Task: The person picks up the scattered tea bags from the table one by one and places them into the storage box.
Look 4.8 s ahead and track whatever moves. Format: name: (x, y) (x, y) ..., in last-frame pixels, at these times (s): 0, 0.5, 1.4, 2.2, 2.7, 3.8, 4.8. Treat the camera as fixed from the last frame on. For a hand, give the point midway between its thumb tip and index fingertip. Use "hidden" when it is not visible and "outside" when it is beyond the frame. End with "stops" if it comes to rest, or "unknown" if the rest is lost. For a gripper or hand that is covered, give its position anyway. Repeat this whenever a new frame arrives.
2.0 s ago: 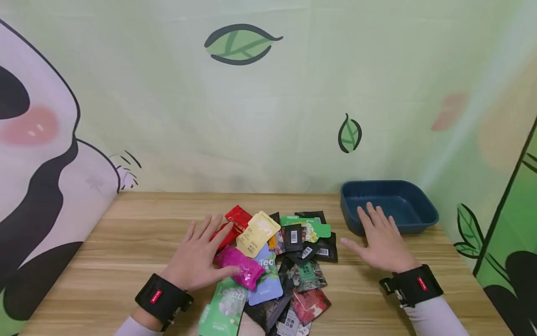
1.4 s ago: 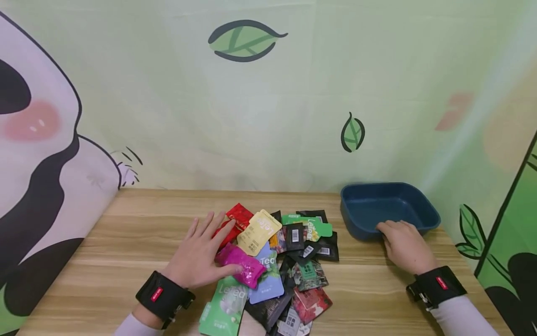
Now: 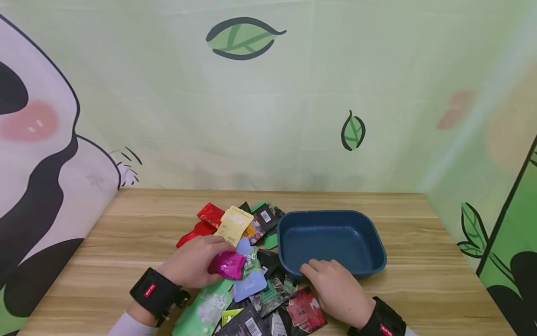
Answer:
magenta foil tea packet: (228, 265) (223, 264) (221, 261) (271, 243) (329, 247) (332, 263) (332, 263)
left hand: (231, 258) (226, 258) (224, 257) (267, 239) (318, 240) (252, 220) (208, 232)
right hand: (299, 270) (324, 233) (356, 226) stops

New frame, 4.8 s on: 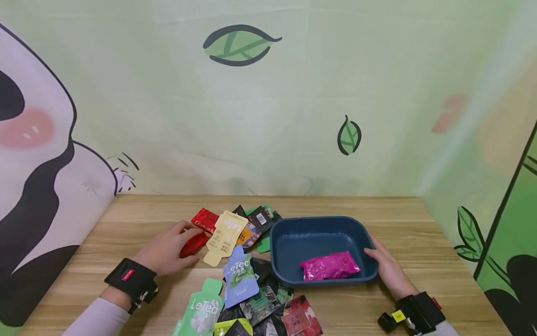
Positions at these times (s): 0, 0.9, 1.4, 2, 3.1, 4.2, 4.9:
plain red foil tea packet: (194, 245) (217, 229) (268, 220) (321, 233) (327, 244) stops
left hand: (205, 237) (224, 224) (269, 214) (319, 229) (269, 217) (217, 220) (211, 221)

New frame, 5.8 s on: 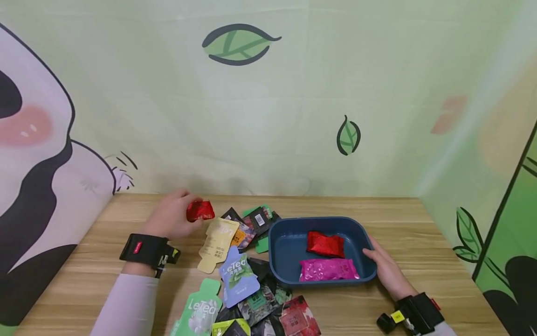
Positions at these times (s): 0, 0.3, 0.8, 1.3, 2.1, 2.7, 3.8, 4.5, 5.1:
red tea packet with gold print: (200, 211) (230, 213) (277, 228) (294, 238) (287, 244) stops
pale yellow tea pouch: (218, 243) (218, 243) (218, 243) (218, 243) (218, 243) hidden (223, 236) (223, 235) (238, 219)
left hand: (206, 207) (233, 210) (279, 226) (294, 234) (278, 214) (252, 210) (227, 221) (223, 224) (238, 214)

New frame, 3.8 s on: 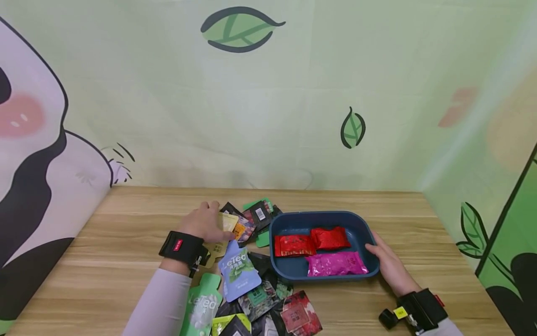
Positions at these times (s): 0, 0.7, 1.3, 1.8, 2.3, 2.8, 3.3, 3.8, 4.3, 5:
pale yellow tea pouch: (223, 231) (224, 230) (239, 214) (278, 224) (312, 240) stops
left hand: (227, 215) (223, 218) (238, 209) (275, 218) (306, 235) (313, 233) (287, 213) (262, 206) (258, 213) (254, 214)

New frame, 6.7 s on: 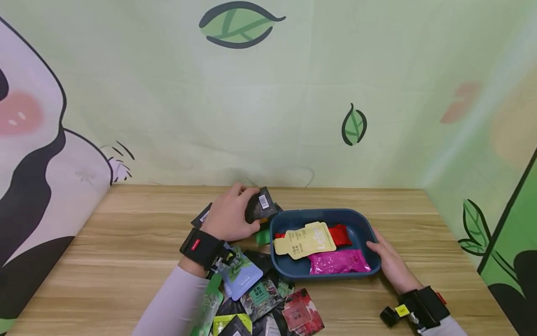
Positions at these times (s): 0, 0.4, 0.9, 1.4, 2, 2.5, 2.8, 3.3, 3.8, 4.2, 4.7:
black tea sachet with barcode: (260, 205) (276, 211) (301, 232) (309, 241) (307, 259) stops
dark tea sachet with orange label: (215, 231) (215, 231) (215, 231) (215, 231) (215, 231) hidden hidden hidden hidden (225, 214) (255, 214)
left hand: (258, 202) (273, 208) (295, 226) (303, 237) (301, 234) (270, 208) (246, 202) (225, 213) (226, 214) (230, 208) (253, 204)

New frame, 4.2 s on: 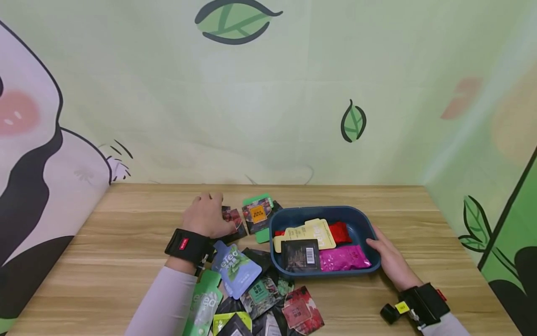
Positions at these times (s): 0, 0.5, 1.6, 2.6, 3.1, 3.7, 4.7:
dark tea sachet with orange label: (224, 213) (255, 212) (297, 256) (298, 251) stops
left hand: (229, 207) (252, 202) (306, 238) (282, 215) (261, 205) (257, 213) (254, 212)

